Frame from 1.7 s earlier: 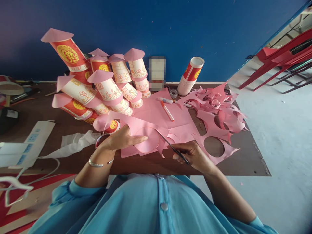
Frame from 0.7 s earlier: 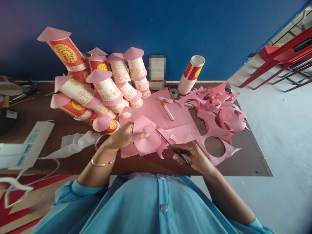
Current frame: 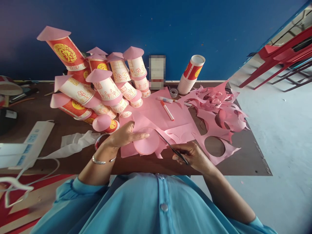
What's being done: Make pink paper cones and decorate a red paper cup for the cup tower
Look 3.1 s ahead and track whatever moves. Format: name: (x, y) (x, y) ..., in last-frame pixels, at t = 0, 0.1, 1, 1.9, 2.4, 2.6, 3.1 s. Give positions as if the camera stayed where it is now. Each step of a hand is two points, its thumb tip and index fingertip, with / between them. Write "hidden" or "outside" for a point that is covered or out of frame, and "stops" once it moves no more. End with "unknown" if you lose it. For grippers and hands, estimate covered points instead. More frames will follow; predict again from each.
pink paper offcut: (143, 122) (144, 122) (146, 123) (147, 120) (150, 120) (150, 120) (153, 121)
left hand: (150, 135)/(138, 134) (150, 136)/(139, 136) (151, 140)/(135, 133) (151, 137)/(140, 137) (153, 137)/(146, 137) (152, 138)/(144, 138) (152, 136)/(138, 135)

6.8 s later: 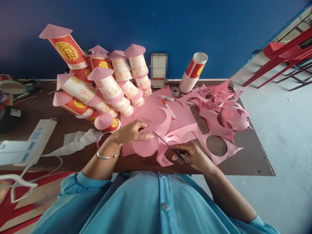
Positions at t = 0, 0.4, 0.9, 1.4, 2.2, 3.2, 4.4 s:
pink paper offcut: (163, 130) (165, 131) (165, 133) (164, 135) (163, 139) (162, 141) (161, 143)
right hand: (169, 157)/(168, 156) (170, 156)/(165, 150) (172, 155)/(165, 149) (171, 156)/(164, 149) (170, 155)/(164, 150) stops

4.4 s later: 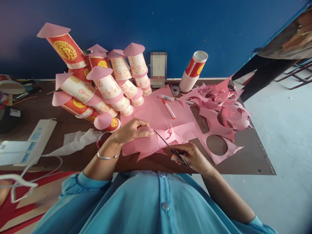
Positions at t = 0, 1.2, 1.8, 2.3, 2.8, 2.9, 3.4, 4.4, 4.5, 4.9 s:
black-handled scissors: (172, 150) (174, 145) (164, 140) (175, 127) (168, 132) (172, 131) (174, 129) (193, 115) (191, 120) (189, 122)
pink paper circle: (146, 140) (146, 136) (138, 118) (137, 119) (135, 118) (135, 118) (135, 119) (138, 120) (138, 120) (141, 121)
pink paper offcut: (161, 143) (155, 151) (154, 150) (162, 136) (163, 137) (165, 136) (160, 140) (217, 108) stops
left hand: (155, 133)/(142, 136) (153, 129)/(142, 133) (137, 108)/(133, 116) (135, 108)/(132, 117) (133, 108)/(130, 115) (133, 108)/(130, 115) (134, 109)/(133, 114) (138, 111)/(135, 117) (138, 111)/(136, 118) (141, 113)/(136, 121)
right hand: (169, 157)/(163, 151) (171, 151)/(168, 143) (172, 142)/(164, 135) (180, 132)/(177, 125) (175, 135)/(170, 132) (180, 134)/(175, 131) (183, 132)/(176, 127) (197, 121)/(197, 117) (195, 124)/(194, 120) (193, 127)/(191, 125)

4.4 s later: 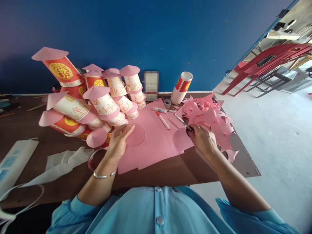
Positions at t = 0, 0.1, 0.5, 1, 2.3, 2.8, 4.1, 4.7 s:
black-handled scissors: (186, 126) (185, 131) (183, 133) (182, 133) (182, 133) (182, 133) (183, 134) (184, 137)
pink paper circle: (135, 135) (135, 135) (138, 136) (141, 137) (142, 137) (142, 138) (144, 134) (143, 135)
left hand: (135, 126)/(132, 132) (136, 126)/(133, 132) (138, 128)/(133, 135) (142, 130)/(136, 136) (143, 129)/(137, 137) (142, 130)/(140, 135) (142, 132)/(140, 132) (142, 132)/(139, 132)
right hand: (190, 131)/(189, 127) (188, 134)/(187, 130) (187, 137)/(185, 135) (175, 116)/(171, 110) (160, 101)/(154, 93) (146, 137)/(152, 141) (186, 142)/(183, 136) (196, 141)/(188, 136)

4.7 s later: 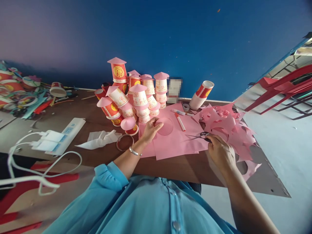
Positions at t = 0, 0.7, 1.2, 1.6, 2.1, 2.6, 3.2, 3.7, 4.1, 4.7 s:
black-handled scissors: (200, 136) (172, 122) (186, 128) (183, 124) (179, 125) stops
pink paper circle: (164, 127) (180, 136) (168, 121) (166, 123) (166, 126) (166, 126) (166, 126) (165, 127) stops
left hand: (164, 123)/(161, 124) (177, 132)/(177, 130) (167, 118)/(165, 113) (166, 118)/(162, 119) (166, 122)/(161, 125) stops
right hand: (212, 143)/(205, 137) (175, 141)/(171, 134) (184, 133)/(181, 128) (181, 133)/(177, 127) (180, 137)/(175, 130) (180, 138)/(174, 131) (179, 137)/(174, 132) stops

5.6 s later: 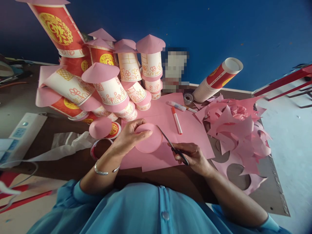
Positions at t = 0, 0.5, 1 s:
black-handled scissors: (173, 147) (172, 149) (175, 141)

